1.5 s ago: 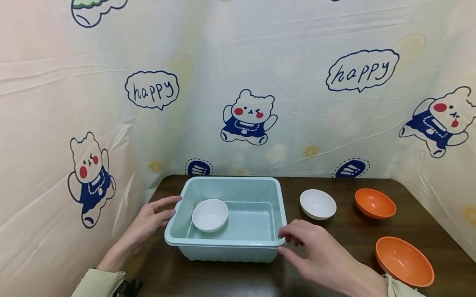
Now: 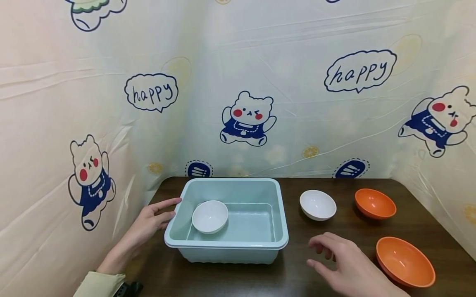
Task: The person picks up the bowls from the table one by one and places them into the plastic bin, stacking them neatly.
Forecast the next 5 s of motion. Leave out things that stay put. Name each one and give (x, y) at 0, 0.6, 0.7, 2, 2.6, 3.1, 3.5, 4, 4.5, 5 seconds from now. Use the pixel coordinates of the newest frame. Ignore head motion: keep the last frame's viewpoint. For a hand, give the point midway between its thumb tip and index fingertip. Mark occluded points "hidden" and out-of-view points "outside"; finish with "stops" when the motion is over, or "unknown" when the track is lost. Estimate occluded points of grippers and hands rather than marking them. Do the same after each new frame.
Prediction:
orange bowl: (405, 262) (405, 262) (405, 262) (405, 262) (405, 262) (405, 262) (405, 262) (402, 260) (400, 260) (396, 257)
right hand: (299, 258) (320, 252) (322, 251) (371, 245) (390, 252) (394, 253) unknown

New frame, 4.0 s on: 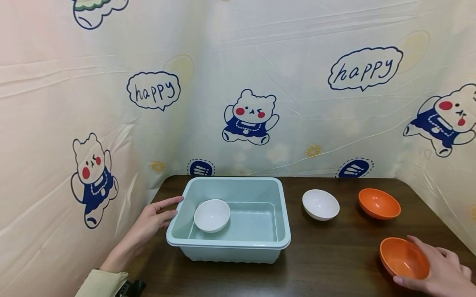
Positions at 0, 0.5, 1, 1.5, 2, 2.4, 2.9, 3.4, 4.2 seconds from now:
orange bowl: (407, 262) (406, 262) (401, 259) (401, 259) (401, 259) (400, 259) (398, 255) (392, 250) (385, 245)
right hand: (399, 262) (403, 264) (396, 260) (398, 260) (397, 260) (397, 259) (396, 255) (391, 250) (383, 243)

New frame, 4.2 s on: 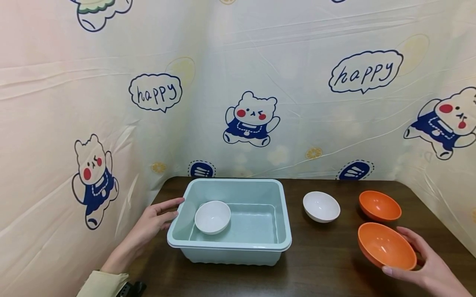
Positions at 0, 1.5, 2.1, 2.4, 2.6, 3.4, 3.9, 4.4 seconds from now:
orange bowl: (387, 247) (380, 241) (374, 236) (370, 233) (369, 233) (359, 228) (351, 225) (340, 221)
right hand: (385, 246) (379, 237) (373, 233) (369, 230) (367, 229) (357, 225) (348, 222) (337, 218)

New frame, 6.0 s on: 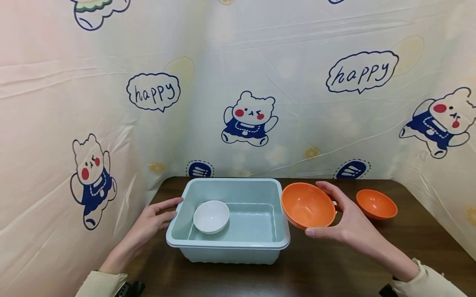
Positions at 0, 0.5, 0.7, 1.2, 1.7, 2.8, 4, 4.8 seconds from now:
orange bowl: (308, 207) (300, 203) (293, 199) (281, 193) (271, 192) (242, 186) (213, 187) (207, 190)
right hand: (304, 205) (296, 200) (290, 197) (277, 192) (266, 190) (236, 184) (208, 186) (203, 190)

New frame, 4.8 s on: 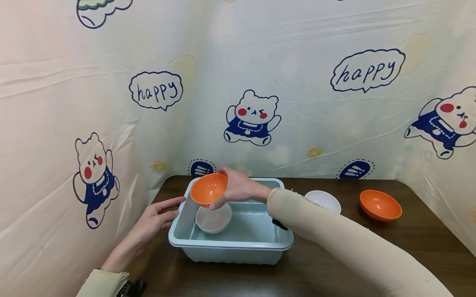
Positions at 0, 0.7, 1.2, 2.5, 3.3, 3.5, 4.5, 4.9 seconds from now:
orange bowl: (210, 190) (208, 199) (207, 204) (209, 212) (210, 212) stops
right hand: (205, 190) (205, 200) (204, 205) (206, 212) (208, 212) (208, 212) (208, 215) (209, 218)

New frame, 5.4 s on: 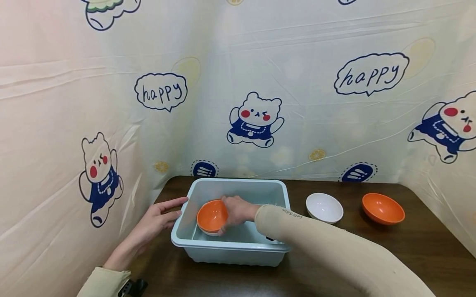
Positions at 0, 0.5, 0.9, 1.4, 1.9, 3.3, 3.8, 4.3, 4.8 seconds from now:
right hand: (212, 219) (210, 213) (209, 198) (215, 190) (225, 203) (278, 239) (286, 243) (291, 252) (307, 240)

